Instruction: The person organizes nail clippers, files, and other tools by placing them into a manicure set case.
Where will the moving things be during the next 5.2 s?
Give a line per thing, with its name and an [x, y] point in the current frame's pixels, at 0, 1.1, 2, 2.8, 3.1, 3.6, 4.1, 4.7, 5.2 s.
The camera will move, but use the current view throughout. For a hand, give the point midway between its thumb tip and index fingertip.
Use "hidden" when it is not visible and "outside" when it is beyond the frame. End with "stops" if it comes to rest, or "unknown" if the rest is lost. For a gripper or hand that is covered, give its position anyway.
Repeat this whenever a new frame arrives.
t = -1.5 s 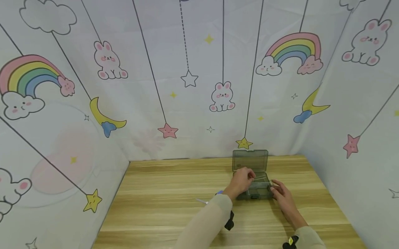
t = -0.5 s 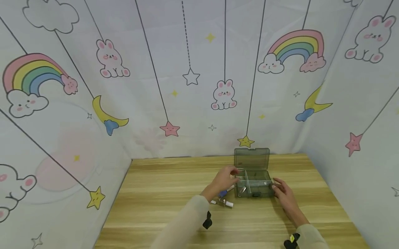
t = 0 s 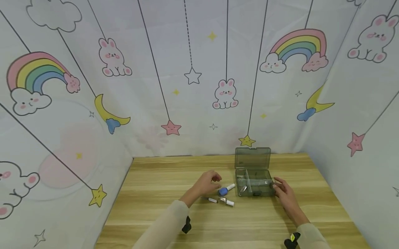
white-handled nail file: [211, 200] [211, 200] [212, 200] [211, 195] [212, 191] [221, 184] [235, 178] [246, 170] [251, 168]
left hand: [218, 181] [206, 196] [206, 198] [204, 193] [207, 189] [216, 183] [229, 178] [239, 169] [244, 169]

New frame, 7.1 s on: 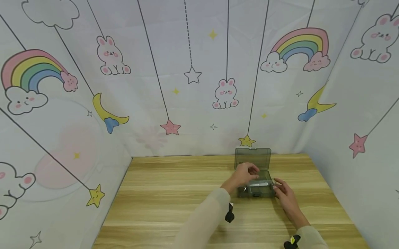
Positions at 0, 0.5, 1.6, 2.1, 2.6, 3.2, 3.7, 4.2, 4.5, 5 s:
blue nail polish bottle: [226, 191] [226, 191] [226, 191] [226, 190] [225, 190] [226, 181] [244, 179] [257, 183] [261, 184] [263, 186]
left hand: [254, 173] [239, 170] [221, 186] [221, 190] [219, 190] [221, 182] [238, 180] [250, 184] [254, 185] [257, 186]

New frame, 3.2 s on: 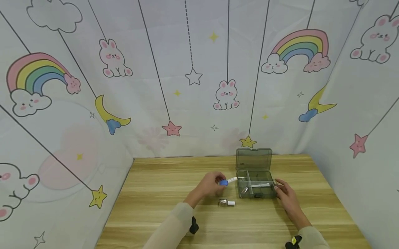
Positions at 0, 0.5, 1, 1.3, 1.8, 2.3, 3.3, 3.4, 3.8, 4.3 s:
blue nail polish bottle: [228, 181] [245, 180] [258, 184] [262, 185] [264, 187] [262, 189] stops
left hand: [223, 182] [239, 181] [252, 184] [256, 185] [258, 187] [255, 185] [226, 198] [225, 199] stops

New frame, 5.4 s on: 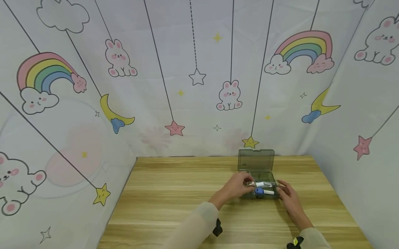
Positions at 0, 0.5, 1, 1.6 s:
clear nail polish bottle: [256, 184] [264, 187] [265, 187] [265, 191]
left hand: [251, 185] [258, 187] [259, 188] [253, 184]

